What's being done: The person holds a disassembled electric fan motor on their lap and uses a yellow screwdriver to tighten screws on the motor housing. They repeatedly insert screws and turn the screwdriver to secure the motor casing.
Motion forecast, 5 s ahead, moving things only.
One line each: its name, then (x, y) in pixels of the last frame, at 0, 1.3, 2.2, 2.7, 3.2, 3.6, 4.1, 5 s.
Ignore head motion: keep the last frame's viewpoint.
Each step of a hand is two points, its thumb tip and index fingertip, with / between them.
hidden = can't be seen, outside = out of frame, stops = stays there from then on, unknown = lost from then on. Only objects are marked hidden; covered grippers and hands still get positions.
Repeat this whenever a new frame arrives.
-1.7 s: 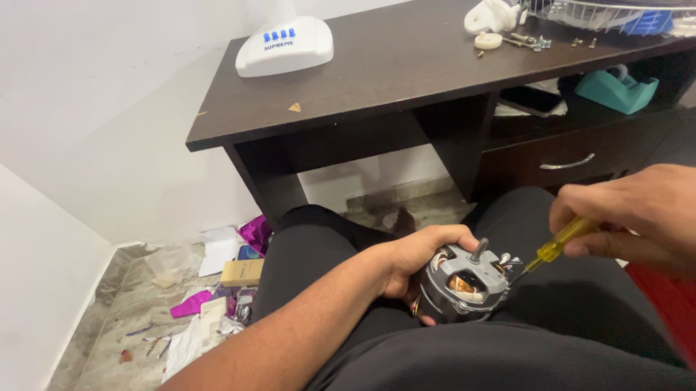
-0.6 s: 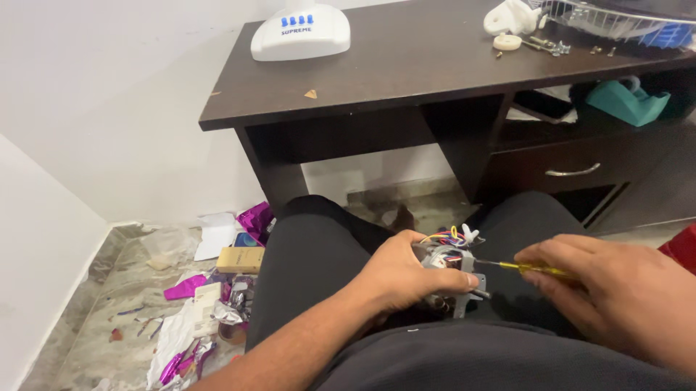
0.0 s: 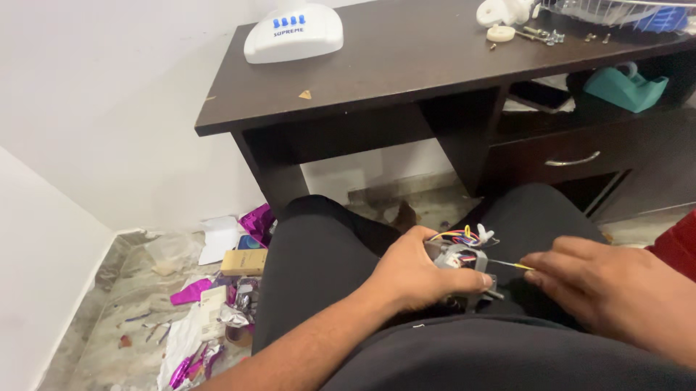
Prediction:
grey metal fan motor with wires: (461, 272) (460, 286) (456, 289) (459, 296) (445, 271) (430, 250) (422, 243) (426, 251)
yellow screwdriver: (526, 267) (542, 277) (526, 277) (517, 273) (522, 277) (498, 254) (497, 240) (506, 264)
left hand: (488, 288)/(449, 254) (472, 213)/(454, 250) (459, 250)/(462, 261) (462, 258)/(459, 279) (474, 313)/(449, 267) (469, 287)/(422, 225) (461, 287)/(400, 196) (461, 299)/(420, 209)
right hand: (534, 287)/(530, 263) (536, 293)/(537, 271) (522, 286)/(522, 283) (524, 281)/(512, 269) (529, 292)/(533, 283) (512, 255)/(511, 267) (509, 259)/(505, 235) (521, 246)/(520, 276)

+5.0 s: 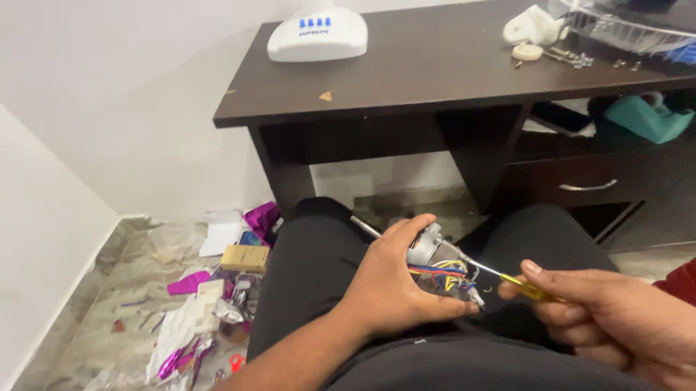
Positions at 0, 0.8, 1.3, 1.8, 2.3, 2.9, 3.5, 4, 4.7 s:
grey metal fan motor with wires: (438, 264) (434, 257) (435, 254) (432, 250) (432, 254) (428, 249) (431, 254) stops
yellow screwdriver: (515, 283) (510, 273) (504, 261) (493, 254) (497, 250) (487, 245) (493, 256) stops
left hand: (471, 314)/(434, 221) (470, 302)/(423, 216) (471, 298)/(424, 217) (467, 290)/(420, 212) (467, 288)/(419, 217) (461, 278)/(383, 204) (467, 288)/(391, 203) (463, 289)/(391, 201) (466, 296)/(408, 206)
right hand: (533, 267)/(529, 297) (513, 286)/(526, 285) (522, 253)/(526, 279) (518, 253)/(509, 245) (516, 268)/(519, 253) (506, 259)/(505, 271) (508, 264)/(519, 270) (515, 245)/(522, 285) (513, 255)/(512, 269)

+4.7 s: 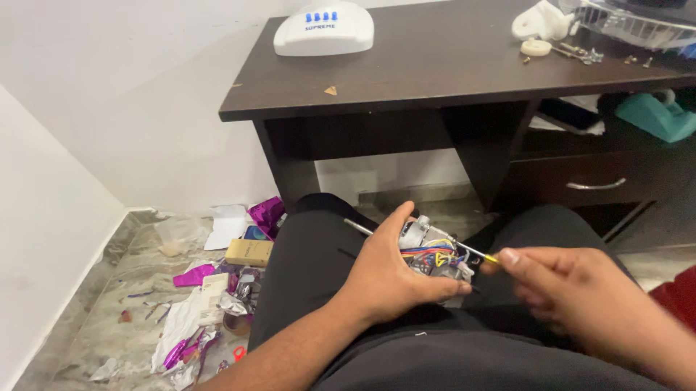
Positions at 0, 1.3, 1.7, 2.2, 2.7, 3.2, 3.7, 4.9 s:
yellow screwdriver: (490, 258) (502, 264) (497, 273) (498, 256) (504, 267) (490, 254) (496, 269) (494, 258)
left hand: (464, 295)/(407, 205) (466, 304)/(409, 206) (462, 302)/(418, 215) (461, 300)/(417, 215) (459, 294)/(417, 214) (459, 286)/(419, 214) (458, 298)/(420, 212) (457, 293)/(415, 216)
right hand: (511, 254)/(510, 269) (514, 286)/(509, 263) (512, 261)/(492, 280) (513, 274)/(508, 253) (506, 274)/(512, 267) (501, 260)/(499, 268) (512, 256)/(477, 278) (514, 279)/(499, 255)

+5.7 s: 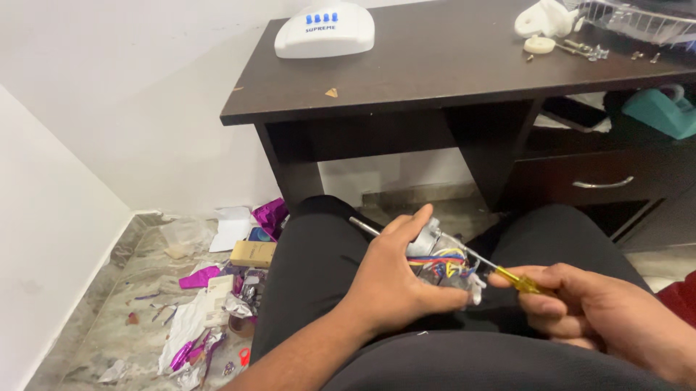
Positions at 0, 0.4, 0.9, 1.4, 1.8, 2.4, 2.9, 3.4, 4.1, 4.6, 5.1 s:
grey metal fan motor with wires: (439, 261) (448, 275) (450, 279) (451, 279) (454, 280) (453, 280) (455, 277) (444, 230) (423, 232) (431, 236) (426, 238)
yellow screwdriver: (512, 279) (531, 287) (526, 259) (529, 255) (522, 244) (519, 239) (524, 225) (553, 221) (531, 218) (518, 208) (524, 199)
left hand: (466, 301)/(426, 209) (470, 325)/(429, 207) (472, 333)/(436, 207) (469, 337)/(438, 210) (470, 340)/(439, 211) (467, 337)/(440, 214) (472, 334)/(437, 207) (431, 190)/(453, 200) (380, 181)/(430, 202) (406, 189)/(436, 206) (400, 192)/(434, 209)
right hand: (543, 280)/(514, 287) (557, 294)/(554, 283) (525, 255)/(532, 253) (533, 259)/(540, 258) (525, 244)/(539, 246) (536, 236)/(540, 239) (541, 220)/(546, 227) (552, 234)/(530, 220) (523, 246)/(533, 195) (509, 241)/(513, 213) (524, 228)/(533, 196)

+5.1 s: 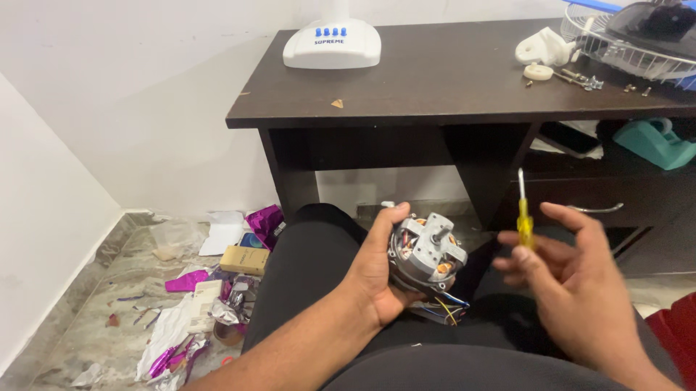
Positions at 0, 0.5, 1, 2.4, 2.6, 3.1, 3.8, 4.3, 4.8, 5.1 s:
grey metal fan motor with wires: (427, 253) (427, 254) (421, 251) (405, 237) (401, 234) (396, 231) (393, 232) (398, 234) (406, 240) (413, 242)
yellow screwdriver: (524, 219) (494, 65) (460, 81) (473, 83) stops
long metal screw: hidden hidden hidden hidden hidden hidden hidden hidden (452, 244) (442, 258)
left hand: (404, 206)/(436, 224) (401, 212)/(436, 228) (394, 208)/(436, 222) (369, 200)/(415, 206) (366, 198)/(416, 209) (357, 198)/(419, 200) (356, 199)/(415, 199) (361, 198)/(416, 206) (376, 199)/(414, 204) (382, 201)/(414, 211)
right hand: (523, 248)/(532, 217) (504, 78)/(514, 75) (471, 80)/(488, 65) (550, 235)/(561, 217) (554, 243)/(573, 250) (580, 82)/(579, 72) (562, 86)/(571, 77) (571, 90)/(612, 81) (470, 246)/(475, 239) (468, 263)/(464, 248)

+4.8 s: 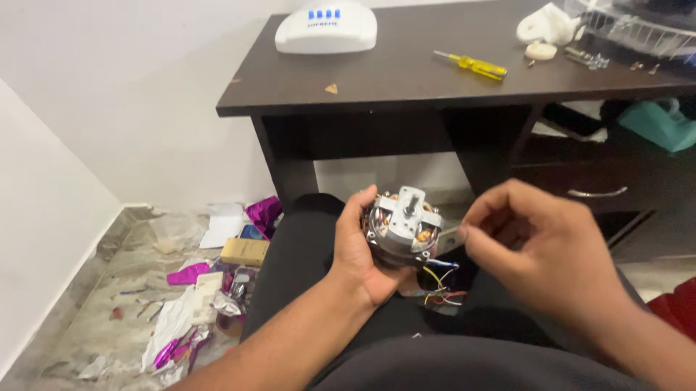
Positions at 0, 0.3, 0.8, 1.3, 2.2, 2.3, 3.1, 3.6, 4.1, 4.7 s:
grey metal fan motor with wires: (402, 227) (410, 229) (414, 229) (416, 232) (415, 227) (415, 227) (424, 233) (424, 229) (420, 228) (411, 227)
long metal screw: (449, 230) (439, 244) (446, 247) hidden hidden hidden hidden hidden (462, 236) (579, 191)
left hand: (371, 186)/(410, 190) (377, 187)/(411, 198) (384, 189)/(413, 201) (388, 190)/(418, 201) (384, 186)/(417, 198) (383, 186)/(419, 198) (386, 193)/(428, 208) (386, 195)/(426, 208) (383, 184)/(421, 204) (379, 182)/(415, 197)
right hand: (468, 232)/(473, 225) (466, 249)/(462, 234) (468, 252)/(462, 237) (464, 258)/(459, 242) (448, 261)/(452, 254) (443, 258)/(457, 256) (459, 245)/(452, 238) (464, 237)/(465, 237) (478, 225)/(477, 224) (579, 216)/(586, 211)

